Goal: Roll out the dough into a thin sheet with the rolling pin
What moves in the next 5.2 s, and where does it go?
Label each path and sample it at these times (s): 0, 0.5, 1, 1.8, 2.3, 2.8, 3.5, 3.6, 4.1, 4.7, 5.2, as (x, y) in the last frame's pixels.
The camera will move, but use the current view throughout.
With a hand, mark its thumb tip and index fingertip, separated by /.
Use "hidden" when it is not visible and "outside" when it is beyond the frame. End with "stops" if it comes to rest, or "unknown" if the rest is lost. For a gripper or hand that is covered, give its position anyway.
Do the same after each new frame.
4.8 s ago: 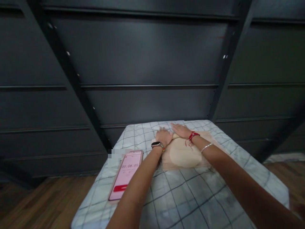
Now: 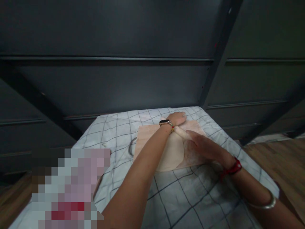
wooden rolling pin: (184, 134) (184, 134) (174, 142) (176, 142) (172, 143) (168, 143) (167, 146) (167, 152) (165, 155) (168, 150) (168, 154)
left hand: (185, 118)/(185, 116) (186, 117)/(186, 115) (171, 129)/(174, 128) unknown
right hand: (189, 140)/(182, 134) (190, 139)/(182, 136) (178, 159)/(172, 145) (180, 140)/(174, 138) (176, 157)/(171, 140) (170, 164)/(166, 145) (177, 156)/(166, 145) (179, 163)/(167, 150) (176, 155)/(167, 146) (174, 142)/(170, 138) (173, 171)/(173, 168)

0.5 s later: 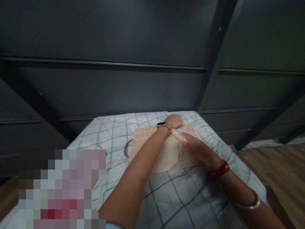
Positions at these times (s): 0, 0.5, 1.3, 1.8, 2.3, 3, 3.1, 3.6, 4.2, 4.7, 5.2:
wooden rolling pin: (180, 137) (169, 144) (171, 144) (167, 145) (163, 145) (162, 147) (162, 154) (160, 157) (163, 152) stops
left hand: (181, 121)/(181, 119) (167, 132)/(170, 131) unknown
right hand: (184, 141)/(177, 139) (172, 161)/(167, 147) (175, 142)/(170, 140) (170, 158)/(166, 142) (164, 165)/(161, 146) (172, 158)/(161, 147) (173, 164)/(161, 151) (170, 157)/(162, 148) (169, 144)/(165, 141) (168, 172)/(167, 169) (166, 161)/(168, 161)

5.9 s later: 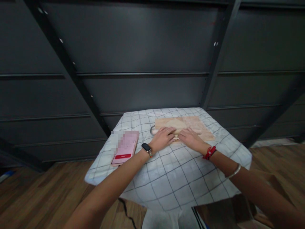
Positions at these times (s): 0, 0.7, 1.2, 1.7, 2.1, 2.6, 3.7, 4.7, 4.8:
small scrap of dough: hidden hidden hidden hidden (173, 144) (179, 146) (191, 144) (173, 124) (173, 124)
left hand: (175, 140)/(174, 139) (174, 139)/(175, 139) (171, 142)/(174, 138) (166, 145)/(170, 138) (167, 145)/(170, 139) (167, 146)/(172, 140) (166, 145)/(172, 139) (163, 138)/(170, 134) (162, 138)/(170, 133)
right hand: (179, 139)/(180, 140) (179, 138)/(178, 140) (177, 142)/(175, 139) (172, 141)/(170, 143) (174, 144)/(173, 144) (184, 143)/(180, 146) (191, 141)/(186, 141) (184, 127)/(181, 126) (182, 134)/(179, 130)

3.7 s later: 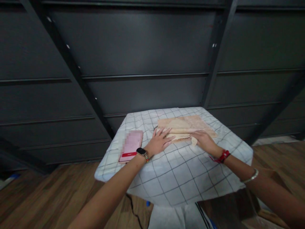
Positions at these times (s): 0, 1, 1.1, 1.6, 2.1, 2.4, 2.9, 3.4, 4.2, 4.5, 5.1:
wooden rolling pin: (180, 131) (179, 131) (178, 131) (177, 135) (177, 135) (177, 135) (177, 137) (177, 133) (178, 139) (178, 138) (180, 132)
small scrap of dough: (194, 141) (176, 123) (176, 123) (176, 123) hidden hidden hidden hidden hidden hidden hidden
left hand: (170, 143)/(175, 138) (166, 136)/(173, 132) (166, 136)/(173, 131) (171, 127)/(172, 123) (170, 131)/(170, 124) (169, 131)/(168, 123) (170, 129)/(171, 123) (171, 127)/(171, 124) (172, 130)/(173, 126) (172, 130)/(172, 127) (176, 125)/(176, 126)
right hand: (194, 139)/(189, 139) (186, 126)/(183, 125) (185, 133)/(181, 128) (182, 128)/(179, 126) (183, 128)/(179, 123) (182, 128)/(179, 123) (183, 129)/(178, 123) (184, 127)/(179, 121) (181, 130)/(175, 124) (180, 130)/(175, 125) (188, 133)/(186, 131)

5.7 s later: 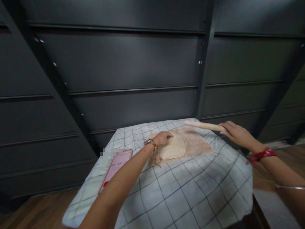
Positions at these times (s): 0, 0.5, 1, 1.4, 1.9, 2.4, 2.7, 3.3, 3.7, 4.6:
wooden rolling pin: (208, 126) (173, 135) (171, 140) (172, 139) (171, 143) (170, 139) (171, 143) (169, 137) (169, 137) (172, 141)
left hand: (167, 140)/(174, 139) (168, 149)/(171, 151) (163, 134)/(165, 131) (165, 137)/(166, 134) (165, 137)/(166, 132) (164, 132)/(163, 128) (166, 136)/(167, 132) (165, 131)/(163, 128) (168, 135)/(166, 130) (166, 138)/(165, 133)
right hand: (221, 132)/(218, 127) (185, 137)/(182, 133) (179, 139)/(178, 141) (177, 136)/(174, 135) (174, 136)/(170, 134) (174, 134)/(170, 128) (174, 138)/(169, 133) (172, 133)/(170, 127) unknown

